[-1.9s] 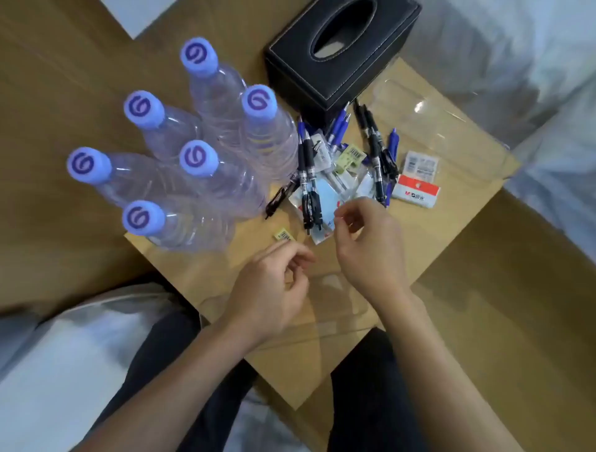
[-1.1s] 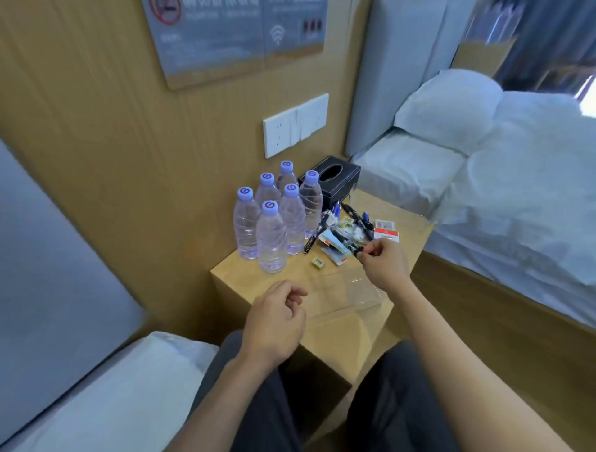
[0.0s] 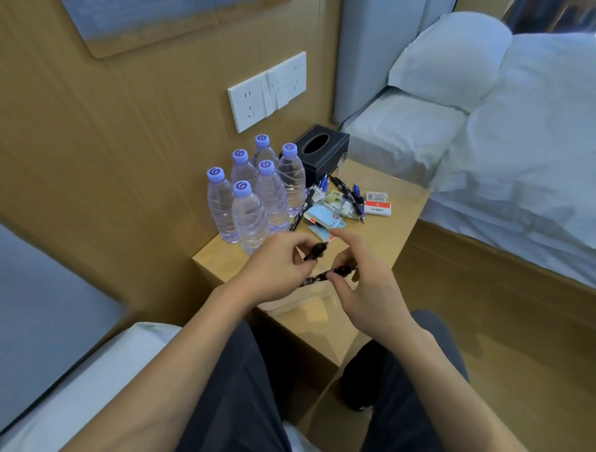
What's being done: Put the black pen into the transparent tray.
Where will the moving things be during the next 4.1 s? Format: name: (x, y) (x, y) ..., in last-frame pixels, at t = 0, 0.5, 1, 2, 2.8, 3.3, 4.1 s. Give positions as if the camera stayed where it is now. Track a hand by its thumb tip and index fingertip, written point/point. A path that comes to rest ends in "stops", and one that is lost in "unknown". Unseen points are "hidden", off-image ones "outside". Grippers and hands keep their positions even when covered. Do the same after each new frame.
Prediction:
transparent plastic tray: (319, 278) (319, 278) (319, 273) (351, 265) (347, 267) (347, 264) (361, 264)
black pen: (312, 253) (279, 278) (287, 276) hidden (327, 240) stops
black pen: (324, 276) (332, 274) (335, 276) (303, 255) (317, 240) stops
black pen: (349, 199) (349, 199) (349, 199) (349, 199) (348, 198) (360, 175) (317, 241)
left hand: (314, 260)/(324, 254) (272, 281)/(272, 273) (277, 277)/(274, 263) (290, 245)/(299, 240) (300, 236)/(308, 235) (302, 234)/(310, 234) (304, 239)/(314, 238)
right hand: (329, 276)/(329, 234) (343, 269)/(356, 245) (351, 271)/(361, 253) (306, 267)/(296, 265) (362, 205)/(370, 209) (378, 184)/(376, 189) (317, 246)/(317, 246)

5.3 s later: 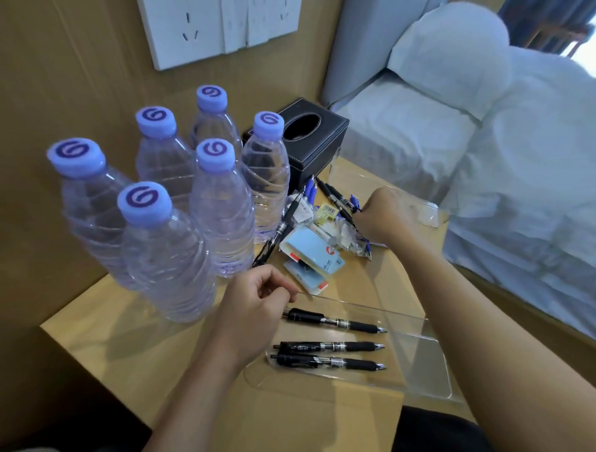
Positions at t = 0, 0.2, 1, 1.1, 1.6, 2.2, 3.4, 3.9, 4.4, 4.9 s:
transparent plastic tray: (354, 351) (355, 351) (376, 359) (375, 359) (364, 347) (357, 346) (368, 350) (349, 350) (346, 348) (366, 347)
black pen: (342, 200) (359, 177) (313, 323) (309, 321) (327, 334) stops
black pen: (332, 200) (332, 200) (332, 200) (332, 200) (332, 200) (334, 202) (314, 336) (338, 335) stops
black pen: (279, 232) (279, 232) (279, 232) (279, 232) (279, 232) (279, 232) (279, 232) (279, 232) (281, 231) (356, 254)
right hand: (369, 219)/(375, 220) (379, 201)/(377, 208) (297, 324)/(288, 314) (301, 321)/(288, 313) (331, 272)/(322, 275) (354, 217)/(361, 218) (315, 339)/(304, 326) (307, 218)/(310, 217) (299, 215)/(284, 203) (383, 256)/(385, 247)

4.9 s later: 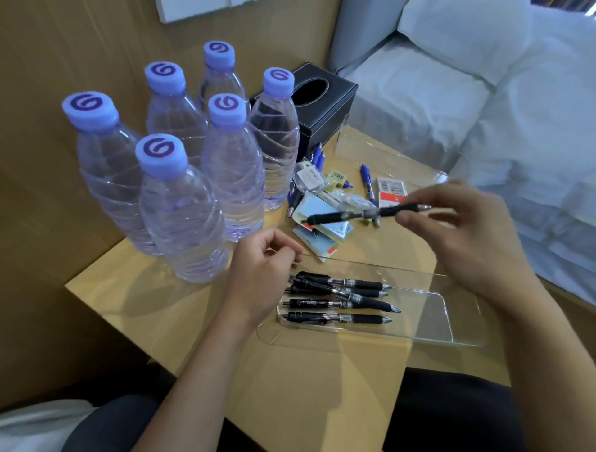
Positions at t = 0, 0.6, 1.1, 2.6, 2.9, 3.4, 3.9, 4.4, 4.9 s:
transparent plastic tray: (374, 303) (373, 304) (374, 309) (383, 307) (377, 306) (376, 307) (387, 306) (376, 310) (375, 310)
black pen: (366, 214) (343, 304) (337, 302) (337, 302) (337, 302) (337, 302) hidden hidden hidden
black pen: hidden hidden hidden (308, 213) (331, 203) (391, 200) (317, 295) (349, 292) (349, 292)
light blue sticky note pad: (321, 214) (321, 214) (321, 215) (349, 186) stops
right hand: (393, 215)/(395, 205) (372, 311)/(377, 309) (319, 231)/(329, 211) (313, 217)/(319, 207) (342, 206)/(340, 198) (416, 165)/(433, 150) (312, 304)/(293, 300) (329, 216)/(303, 214) (315, 208)/(299, 199)

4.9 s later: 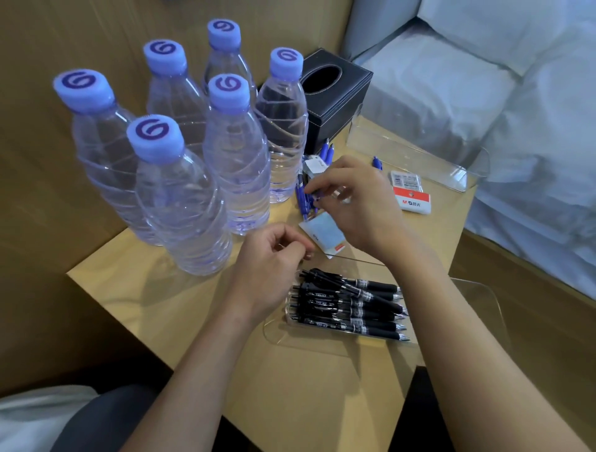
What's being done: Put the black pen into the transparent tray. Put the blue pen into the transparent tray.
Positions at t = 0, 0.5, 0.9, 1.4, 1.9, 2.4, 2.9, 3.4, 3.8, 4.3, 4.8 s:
black pen: (312, 198) (369, 197) (372, 220) (356, 298) (345, 302) stops
blue pen: (377, 166) (377, 166) (377, 166) (377, 166) (377, 166) (389, 183) (425, 186) (486, 210) (412, 288) (433, 295) (433, 295)
right hand: (323, 202)/(306, 192) (389, 169)/(390, 161) (405, 203)/(407, 199) (398, 303)/(404, 289) (382, 258)/(390, 275) (389, 215)/(400, 222) (441, 191)/(440, 198) (474, 161)/(484, 156) (390, 275)/(386, 274) (373, 215)/(370, 221) (302, 196)/(318, 194)

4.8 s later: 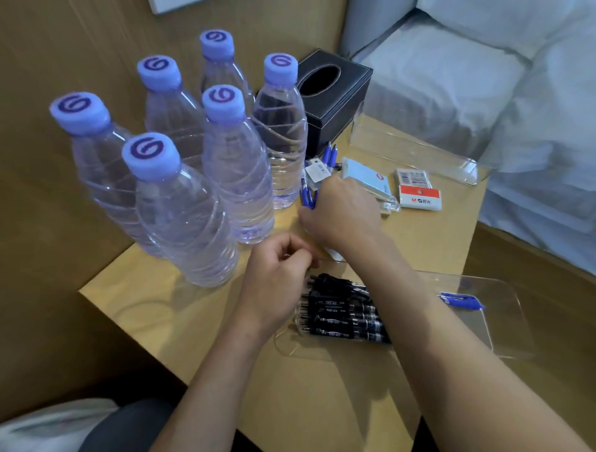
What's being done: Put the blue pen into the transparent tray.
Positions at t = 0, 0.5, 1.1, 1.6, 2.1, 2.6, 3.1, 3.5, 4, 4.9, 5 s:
transparent plastic tray: (406, 315) (398, 317) (389, 314) (396, 316) (402, 312) (399, 311) (390, 314) (395, 312) (396, 313) (388, 314) (386, 313)
blue pen: (308, 195) (370, 202) (434, 305) (453, 308) stops
blue pen: (331, 162) (331, 162) (331, 162) (331, 162) (331, 162) (329, 183) (354, 201) (405, 213) (419, 301) (413, 321) (413, 321)
right hand: (306, 201)/(322, 198) (393, 216)/(417, 232) (475, 302)/(478, 301) (397, 242)/(397, 245) (328, 197)/(336, 204) (331, 198)/(339, 210) (380, 207)/(390, 218) (460, 236)/(463, 241) (480, 301)/(474, 294) (362, 246)/(360, 245) (354, 221)/(350, 223)

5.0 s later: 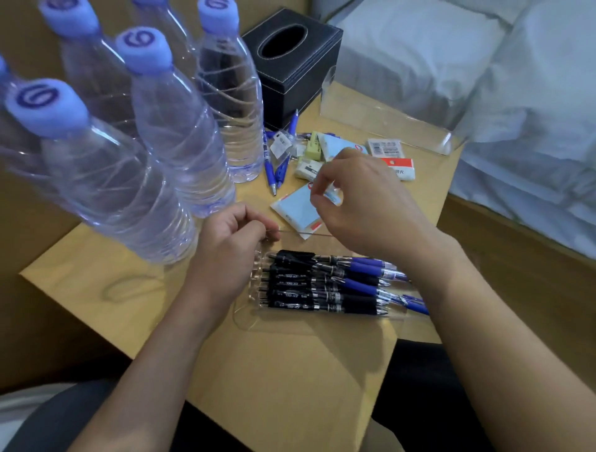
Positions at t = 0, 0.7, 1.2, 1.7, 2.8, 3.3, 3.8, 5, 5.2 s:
blue pen: (267, 163) (272, 165) (292, 151) (382, 180) (392, 308) stops
blue pen: (287, 150) (287, 150) (287, 150) (287, 150) (287, 150) (295, 149) (300, 133) (399, 288) (399, 288)
right hand: (314, 191)/(311, 194) (277, 177)/(283, 173) (308, 144)/(315, 147) (373, 149)/(383, 141) (337, 197)/(340, 212) (296, 182)/(276, 177) (304, 139)/(284, 131) (436, 282)/(433, 272) (417, 261)/(424, 262)

